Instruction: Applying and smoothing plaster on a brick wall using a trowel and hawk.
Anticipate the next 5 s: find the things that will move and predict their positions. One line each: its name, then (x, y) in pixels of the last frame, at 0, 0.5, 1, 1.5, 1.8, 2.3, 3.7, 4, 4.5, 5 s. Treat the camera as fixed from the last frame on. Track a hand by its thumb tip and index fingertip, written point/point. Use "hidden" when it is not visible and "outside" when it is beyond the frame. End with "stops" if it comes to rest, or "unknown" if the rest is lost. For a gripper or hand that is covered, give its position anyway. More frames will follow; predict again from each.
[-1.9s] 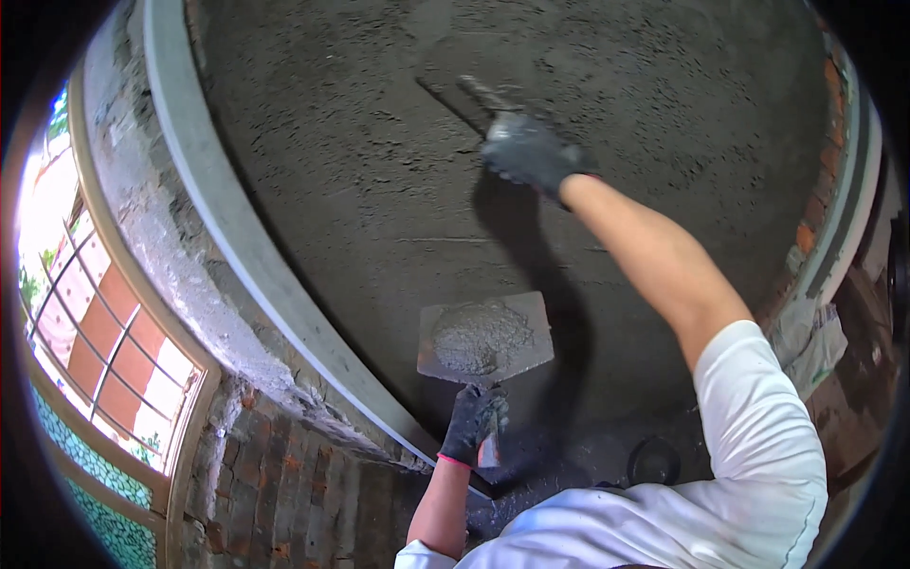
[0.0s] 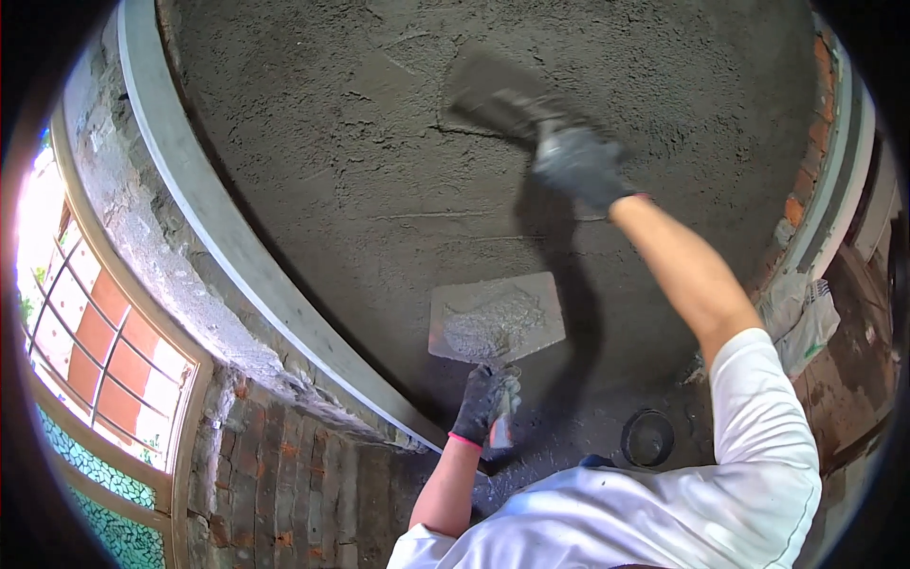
rectangular steel plastering trowel: (526, 114) (569, 63) (564, 67) (492, 114) (491, 40) (586, 255) (601, 266) (661, 292) (678, 359) (683, 265)
plaster hawk with orange handle: (496, 320) (502, 310) (505, 318) (502, 312) (502, 310) (523, 326) (554, 310) (573, 330) (581, 345) (595, 296)
left hand: (513, 373)/(513, 372) (516, 365)/(519, 364) (516, 378)/(515, 373) (518, 368)/(518, 366) (513, 361)/(519, 361) (555, 357)/(556, 362) (587, 368)/(587, 366) (580, 385)/(579, 381) (580, 401)/(579, 404) (598, 358)/(597, 351)
right hand: (561, 143)/(569, 131) (578, 95)/(583, 104) (589, 97)/(586, 79) (524, 135)/(516, 122) (524, 63)/(529, 53) (592, 270)/(587, 254) (606, 317)/(606, 292) (655, 335)/(666, 315) (657, 395)/(656, 401) (690, 305)/(693, 274)

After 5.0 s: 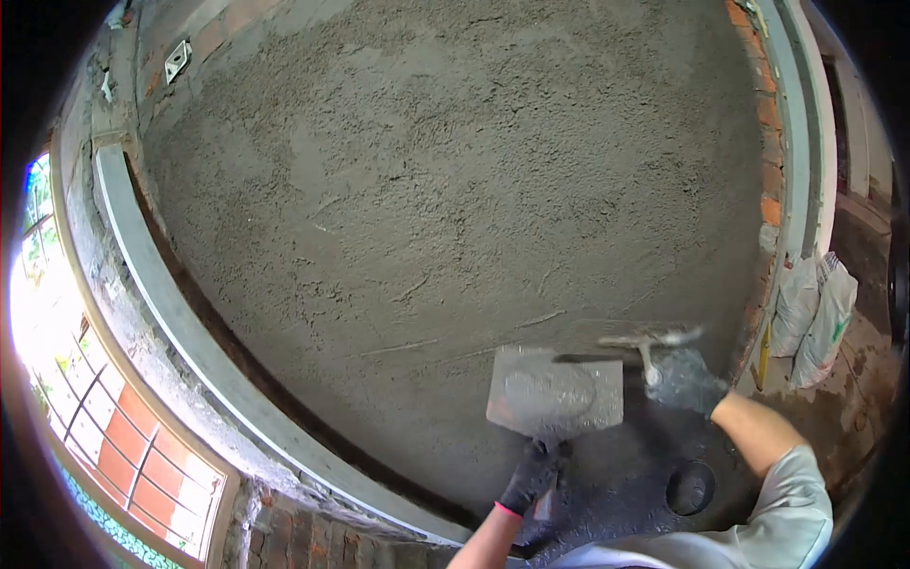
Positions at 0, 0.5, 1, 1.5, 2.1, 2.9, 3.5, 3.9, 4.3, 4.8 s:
rectangular steel plastering trowel: (637, 340) (488, 131) (479, 33) (539, 26) (490, 115) (512, 60) (596, 240) (522, 176) (483, 76) (557, 57)
plaster hawk with orange handle: (555, 393) (586, 334) (543, 372) (573, 362) (543, 372) (545, 374) (509, 345) (537, 302) (551, 356) (530, 359)
left hand: (565, 451)/(566, 443) (582, 404)/(595, 401) (567, 420)/(570, 419) (603, 408)/(604, 406) (576, 423)/(574, 417) (570, 421)/(572, 415) (548, 396)/(547, 397) (572, 377)/(570, 377) (581, 414)/(587, 411) (548, 408)/(564, 407)
right hand: (653, 378)/(650, 346) (522, 171)/(524, 162) (493, 65)/(499, 67) (547, 44)/(552, 49) (502, 102)/(499, 112) (522, 71)/(528, 80) (633, 279)/(622, 245) (557, 211)/(547, 188) (511, 100)/(515, 101) (571, 67)/(581, 76)

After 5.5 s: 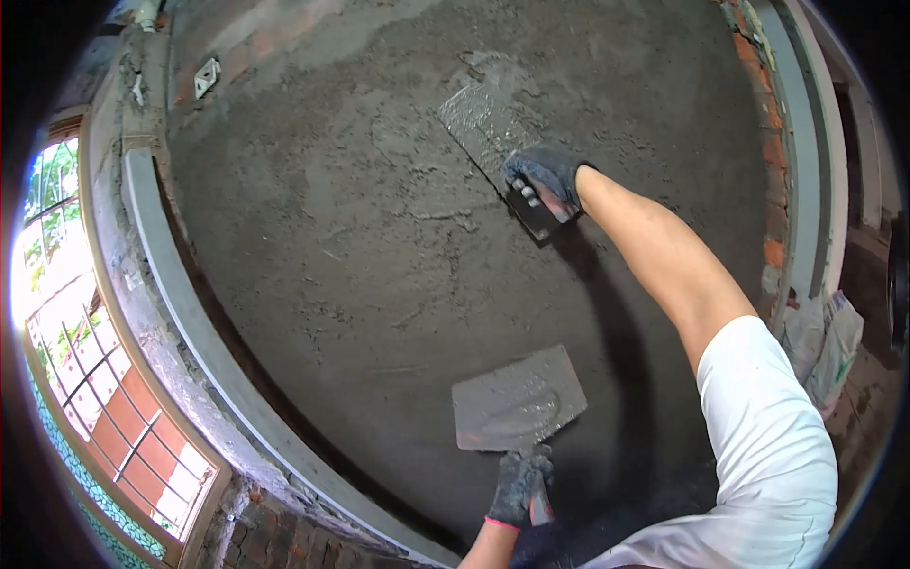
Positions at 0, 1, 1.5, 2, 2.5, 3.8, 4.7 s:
rectangular steel plastering trowel: (505, 156) (570, 203) (530, 95) (561, 215) (439, 285) (437, 427) (302, 190)
plaster hawk with orange handle: (518, 401) (544, 322) (542, 386) (452, 399) (427, 353) (400, 423) (386, 400)
left hand: (536, 454)/(541, 447) (569, 406)/(566, 395) (563, 446)/(563, 437) (493, 442)/(493, 446) (463, 426)/(465, 415) (432, 467)/(439, 467) (402, 455)/(406, 446)
right hand: (513, 185)/(524, 191) (600, 241)/(591, 217) (541, 92)/(546, 104) (588, 261)/(579, 239) (484, 324)/(459, 289) (466, 440)/(452, 420) (303, 209)/(309, 219)

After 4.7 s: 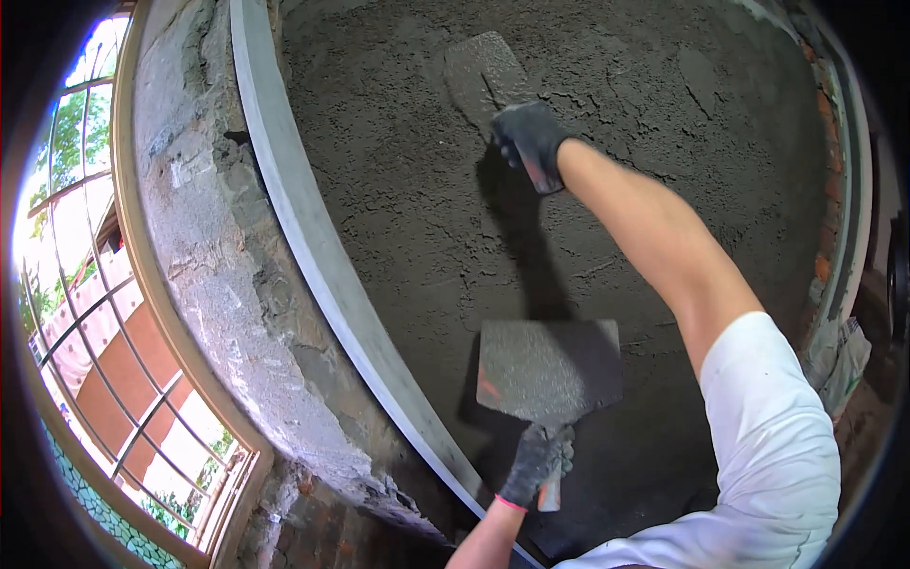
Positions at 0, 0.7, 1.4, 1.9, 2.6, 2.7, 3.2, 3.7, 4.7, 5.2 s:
rectangular steel plastering trowel: (500, 107) (554, 100) (646, 471) (717, 535) (690, 508) (689, 512) (691, 496) (698, 507) (687, 512) (681, 502)
plaster hawk with orange handle: (547, 370) (541, 389) (581, 452) (599, 516) (636, 551) (639, 550) stops
left hand: (570, 433)/(568, 423) (565, 440)/(564, 435) (564, 493)/(568, 496) (593, 541)/(589, 544) (619, 567)/(616, 568) (622, 565)/(618, 566) (623, 557)/(621, 557) stops
right hand: (494, 129)/(499, 142) (571, 125)/(579, 135) (663, 488)/(656, 484) (712, 541)/(710, 539) (693, 500)/(693, 497) (689, 504)/(690, 503) (684, 511)/(688, 511) (690, 519)/(693, 517) (688, 519)/(692, 516) (680, 519)/(682, 515)

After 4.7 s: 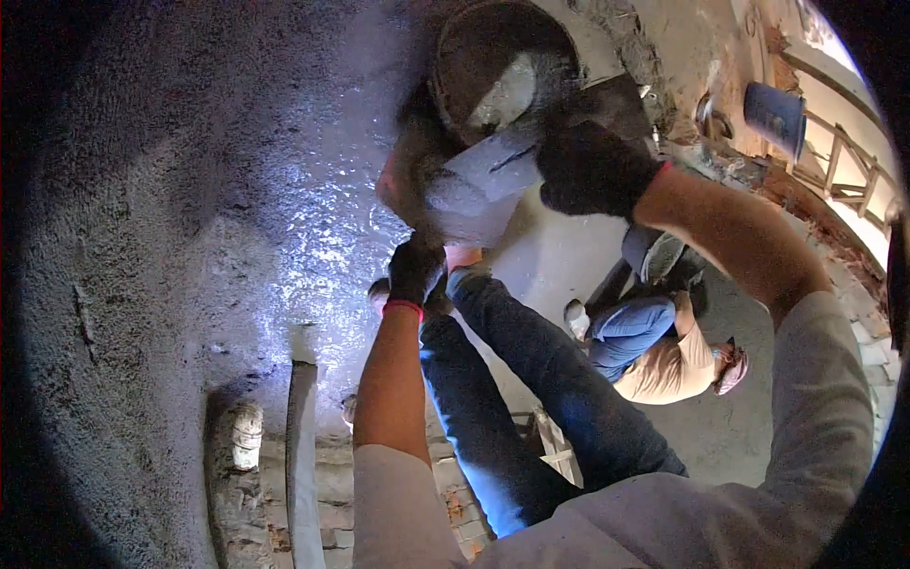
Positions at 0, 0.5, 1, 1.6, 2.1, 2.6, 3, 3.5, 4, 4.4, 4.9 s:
rectangular steel plastering trowel: (540, 142) (473, 62) (576, 244) (799, 430) (826, 453) hidden hidden hidden hidden hidden hidden
plaster hawk with orange handle: (448, 185) (444, 182) (413, 223) (572, 329) (724, 564) outside hidden hidden hidden hidden hidden
left hand: (432, 247)/(427, 246) (424, 244)/(418, 241) (386, 289)/(378, 281) (585, 388)/(569, 362) (692, 546)/(693, 528) outside outside unknown
right hand: (563, 180)/(567, 163) (501, 117)/(497, 96) (548, 314)/(548, 288) (754, 489)/(771, 452) (815, 462)/(804, 470) (800, 547)/(792, 547) unknown

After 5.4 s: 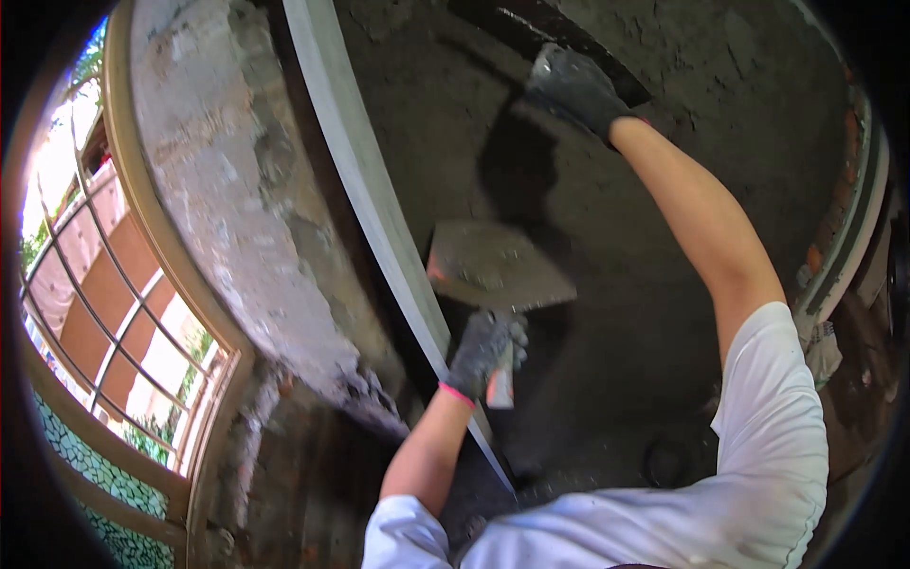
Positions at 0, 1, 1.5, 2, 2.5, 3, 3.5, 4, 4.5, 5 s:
rectangular steel plastering trowel: (552, 43) (638, 221) outside outside outside outside outside outside (645, 52) (634, 306)
plaster hawk with orange handle: (495, 267) (571, 272) (586, 300) (531, 287) (530, 286) (530, 285) (530, 287) (530, 291) (530, 327) (549, 301)
left hand: (514, 318)/(520, 320) (587, 326)/(593, 328) (601, 366)/(604, 362) (550, 338)/(553, 338) (545, 336)/(551, 334) (554, 334)/(556, 338) (548, 334)/(557, 334) (546, 345)/(550, 341) (549, 379)/(552, 372) (582, 358)/(579, 355)
right hand: (546, 96)/(547, 82) (656, 270)/(648, 231) (573, 7)/(577, 10) outside outside outside outside outside (653, 95)/(653, 82) (648, 346)/(642, 309)

